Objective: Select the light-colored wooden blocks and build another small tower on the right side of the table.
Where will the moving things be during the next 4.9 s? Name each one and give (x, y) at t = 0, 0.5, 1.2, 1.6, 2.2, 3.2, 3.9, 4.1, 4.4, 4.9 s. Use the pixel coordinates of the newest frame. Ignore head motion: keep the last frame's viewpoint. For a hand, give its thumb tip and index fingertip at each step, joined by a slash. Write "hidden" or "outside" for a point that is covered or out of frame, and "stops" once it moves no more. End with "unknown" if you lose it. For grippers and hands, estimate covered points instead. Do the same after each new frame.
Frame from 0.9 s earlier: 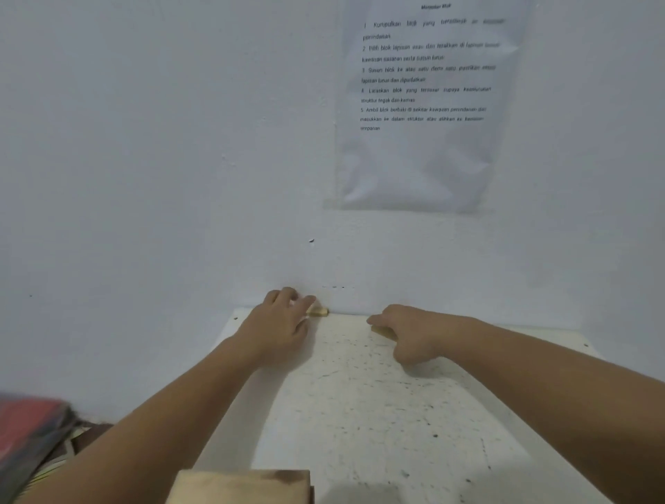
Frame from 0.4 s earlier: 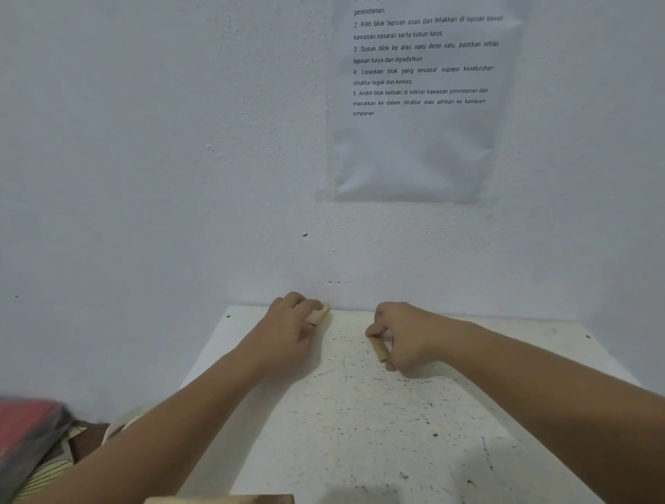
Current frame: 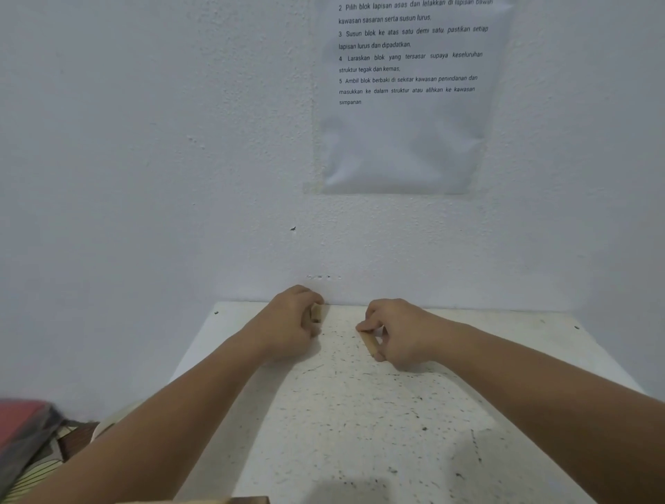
light wooden block: (370, 343) (370, 343) (370, 343) (378, 333) hidden outside outside outside outside outside
light wooden block: (316, 313) (331, 318) (327, 339) (288, 262) hidden outside outside outside outside outside
left hand: (314, 329)/(323, 308) (324, 336)/(330, 317) (327, 340)/(340, 329) (290, 279)/(293, 244) unknown
right hand: (379, 344)/(364, 341) (375, 353)/(356, 327) (380, 348)/(359, 328) (379, 346)/(368, 313) unknown

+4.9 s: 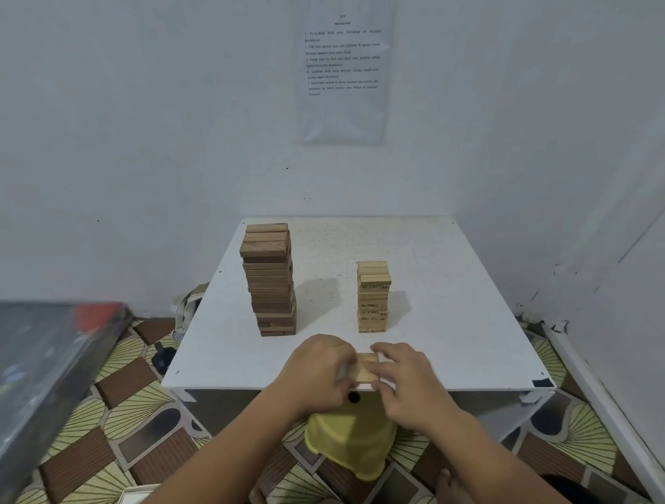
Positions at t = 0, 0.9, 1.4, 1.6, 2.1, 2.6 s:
light wooden block: (366, 357) (381, 249) (374, 257) stops
light wooden block: (365, 368) (381, 257) (374, 265) stops
light wooden block: (365, 377) (382, 263) (374, 271) stops
left hand: (354, 379)/(351, 364) (386, 275)/(381, 247) (378, 278)/(374, 251) (375, 277)/(374, 251) (376, 281)/(373, 247) (383, 282)/(374, 245)
right hand: (376, 386)/(365, 370) (394, 272)/(383, 252) (386, 277)/(375, 262) (386, 277)/(374, 262) (386, 280)/(375, 265) (384, 283)/(373, 260)

